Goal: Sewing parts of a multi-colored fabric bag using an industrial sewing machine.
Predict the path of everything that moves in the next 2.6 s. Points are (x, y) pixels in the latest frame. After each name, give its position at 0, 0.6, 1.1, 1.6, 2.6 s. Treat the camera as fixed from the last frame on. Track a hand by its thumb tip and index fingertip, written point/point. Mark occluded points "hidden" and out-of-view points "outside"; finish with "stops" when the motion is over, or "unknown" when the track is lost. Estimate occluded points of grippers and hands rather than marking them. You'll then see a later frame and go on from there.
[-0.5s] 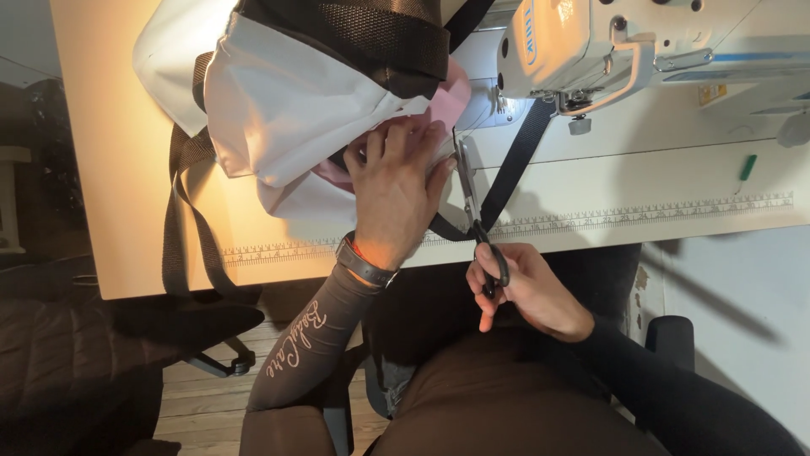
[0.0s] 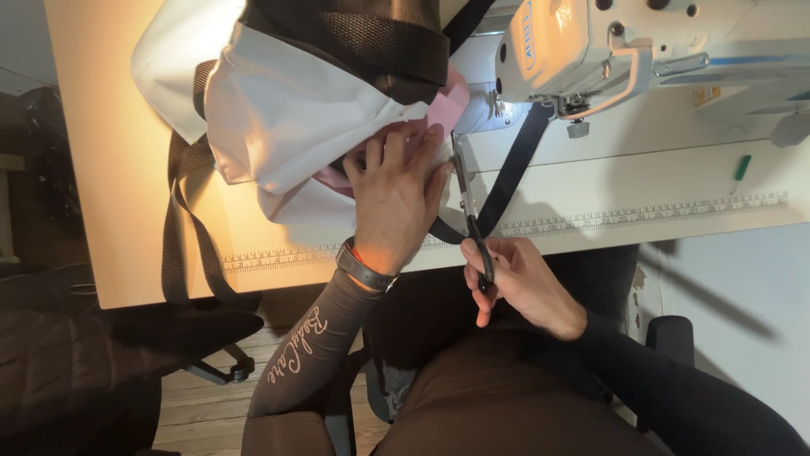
black-handled scissors: (470, 215) (479, 210) (480, 212) (489, 215) (492, 215)
left hand: (447, 171)/(435, 128) (448, 168)/(439, 129) (446, 162)/(442, 139) (442, 153)/(431, 146) (445, 155)/(440, 146)
right hand: (468, 243)/(475, 283) (488, 230)/(490, 277) (490, 245)/(487, 282) (516, 245)/(504, 286) (517, 243)/(507, 280)

